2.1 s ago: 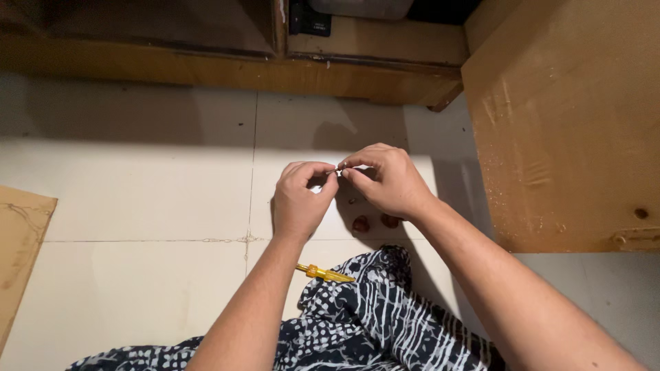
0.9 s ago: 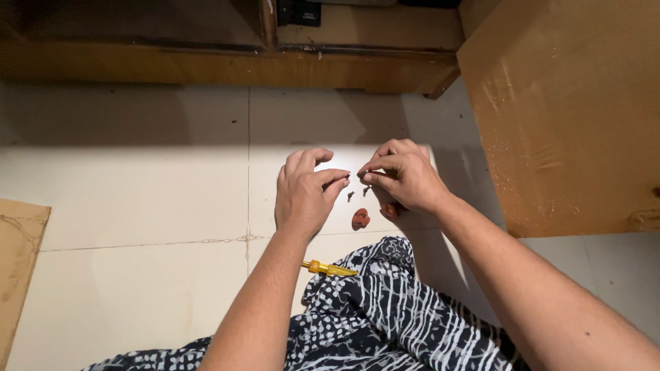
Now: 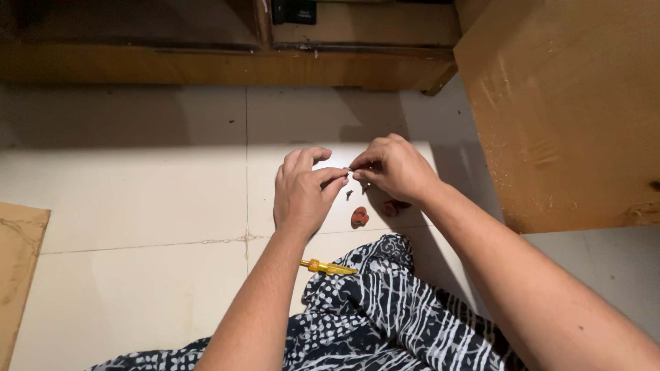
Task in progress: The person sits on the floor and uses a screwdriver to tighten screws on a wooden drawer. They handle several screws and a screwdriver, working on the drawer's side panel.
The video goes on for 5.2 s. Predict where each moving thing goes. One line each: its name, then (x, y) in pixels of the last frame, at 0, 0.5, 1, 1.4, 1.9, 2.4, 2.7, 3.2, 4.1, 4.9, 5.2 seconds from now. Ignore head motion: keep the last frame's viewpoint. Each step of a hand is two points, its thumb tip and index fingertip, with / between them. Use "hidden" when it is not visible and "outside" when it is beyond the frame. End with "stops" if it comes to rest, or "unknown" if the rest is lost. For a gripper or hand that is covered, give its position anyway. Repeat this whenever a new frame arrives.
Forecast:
small dark screw: (351, 170) (363, 171) (360, 174) (359, 175) (361, 174) (366, 173) stops
left hand: (345, 183)/(345, 174) (346, 182)/(345, 177) (347, 183)/(345, 178) (348, 183)/(347, 177) (346, 182)/(345, 178) (339, 184)/(339, 166) (347, 202)/(343, 195) (355, 198)/(347, 196) (355, 200)/(347, 199) (351, 203)/(344, 196) (335, 195)/(337, 182)
right hand: (357, 176)/(355, 166) (370, 171)/(367, 163) (365, 178)/(363, 169) (364, 180)/(362, 170) (366, 178)/(364, 169) (374, 180)/(370, 165) (374, 194)/(373, 180) (372, 188)/(371, 180) (373, 189)/(369, 179) (377, 190)/(373, 178) (398, 172)/(387, 167)

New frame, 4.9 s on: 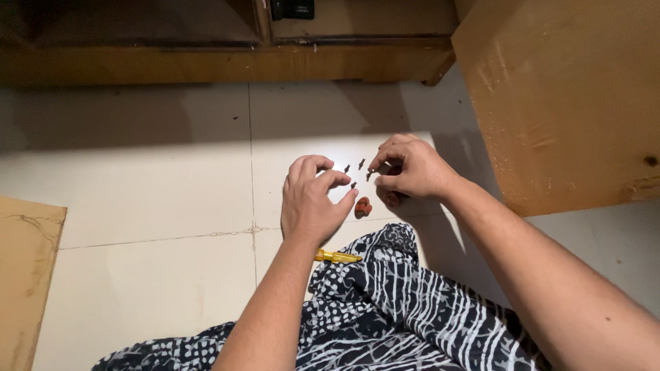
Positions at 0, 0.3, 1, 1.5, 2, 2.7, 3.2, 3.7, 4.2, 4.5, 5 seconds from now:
yellow screwdriver: (332, 256) (332, 256) (332, 256) (332, 256) (332, 256) (332, 256) (318, 290) (304, 324) outside outside outside
small dark screw: (369, 175) (372, 174) (372, 177) (373, 180) (372, 180) (390, 186) (390, 186) hidden hidden hidden hidden
left hand: (353, 195)/(345, 188) (336, 187)/(337, 174) (336, 190)/(338, 176) (336, 192)/(338, 176) (336, 192)/(338, 178) (322, 171)/(335, 165) (154, 221)/(199, 214) unknown
right hand: (379, 181)/(374, 169) (399, 162)/(389, 158) (388, 181)/(373, 173) (390, 182)/(374, 175) (392, 182)/(374, 176) (407, 136)/(392, 131) (338, 312)/(335, 289) outside/(317, 351) outside unknown

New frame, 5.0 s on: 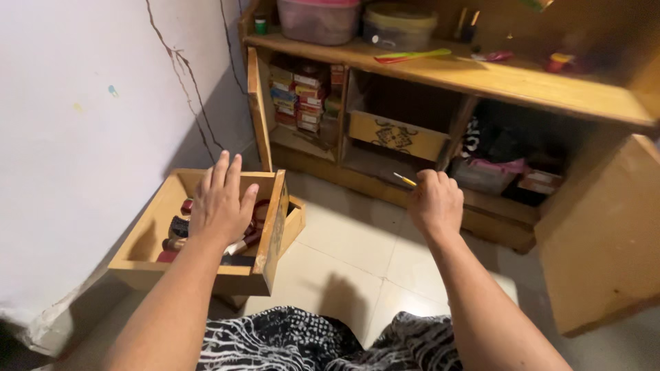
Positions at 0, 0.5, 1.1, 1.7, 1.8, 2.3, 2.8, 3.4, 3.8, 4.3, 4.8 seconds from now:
yellow screwdriver: (414, 183) (416, 200) (475, 190) (421, 167) (404, 179) (393, 194) (395, 219) (453, 175) (456, 182) (421, 212) (431, 213)
left hand: (253, 187)/(235, 156) (272, 194)/(259, 171) (302, 145)/(300, 156) (342, 189)/(322, 188) (342, 195)/(320, 192) (344, 203)/(318, 198) (313, 225)/(302, 224) (322, 155)/(304, 167) (317, 155)/(299, 174) (296, 175)/(294, 162) (278, 168)/(267, 152)
right hand: (417, 190)/(421, 177) (414, 200)/(416, 194) (453, 180)/(464, 195) (408, 188)/(426, 187) (397, 202)/(416, 197) (386, 223)/(402, 213) (399, 245)/(415, 242) (442, 192)/(445, 197) (456, 195)/(452, 202) (415, 197)/(409, 199) (428, 197)/(418, 195)

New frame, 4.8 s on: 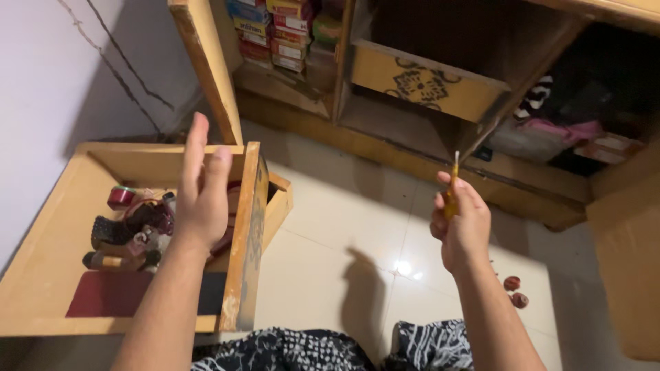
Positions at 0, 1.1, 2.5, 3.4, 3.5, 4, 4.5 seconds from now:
yellow screwdriver: (452, 193) (373, 252) (352, 253) (184, 110) (178, 103) (148, 101) (142, 111)
wooden cabinet door: (209, 57) (209, 57) (195, 20) (133, 15) (126, 17) (125, 21) (127, 26)
left hand: (220, 152)/(203, 120) (183, 145)/(208, 142) (220, 61)/(204, 98) (101, 61)/(116, 76) (83, 59)/(108, 68) (77, 79)/(132, 88) (62, 75)/(110, 79)
right hand: (458, 181)/(441, 175) (363, 256)/(371, 245) (362, 254)/(362, 248) (186, 115)/(187, 108) (175, 104)/(179, 97) (143, 104)/(152, 105) (135, 111)/(147, 110)

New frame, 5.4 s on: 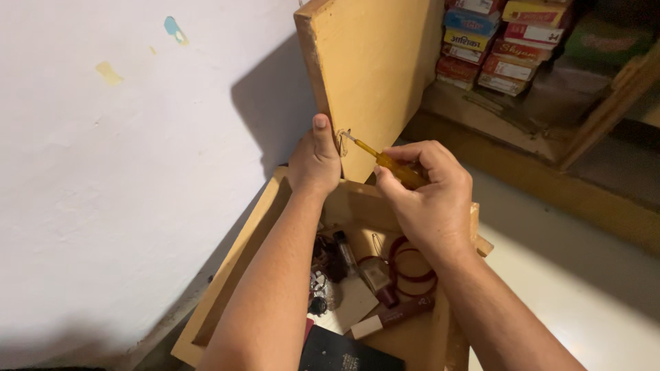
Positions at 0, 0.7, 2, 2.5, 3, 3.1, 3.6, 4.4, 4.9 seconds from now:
yellow screwdriver: (384, 161) (378, 146) (383, 152) (372, 143) (371, 140) (371, 141) (368, 138) stops
right hand: (383, 169)/(392, 158) (378, 144)/(379, 160) (376, 156)/(392, 159) (368, 149)/(392, 162) (374, 142)/(399, 160) (372, 144)/(396, 174) (365, 140)/(390, 162) (367, 132)/(379, 153) (363, 142)/(391, 150)

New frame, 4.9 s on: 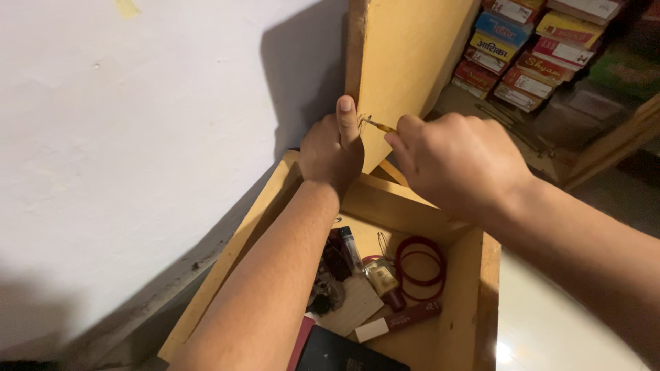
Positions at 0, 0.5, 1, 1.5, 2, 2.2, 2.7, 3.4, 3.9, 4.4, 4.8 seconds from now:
yellow screwdriver: (392, 131) (404, 141) (391, 132) (405, 145) (394, 138) (391, 137) (402, 143) (395, 135) (395, 139) (394, 140) (387, 136)
right hand: (390, 138)/(416, 151) (405, 129)/(408, 157) (413, 146)/(423, 137) (412, 138)/(391, 156) (393, 147)/(392, 162) (413, 158)/(417, 144) (410, 135)/(405, 163) (405, 137)/(413, 152) (399, 138)/(386, 151) (400, 146)/(392, 143) (393, 144)/(376, 148)

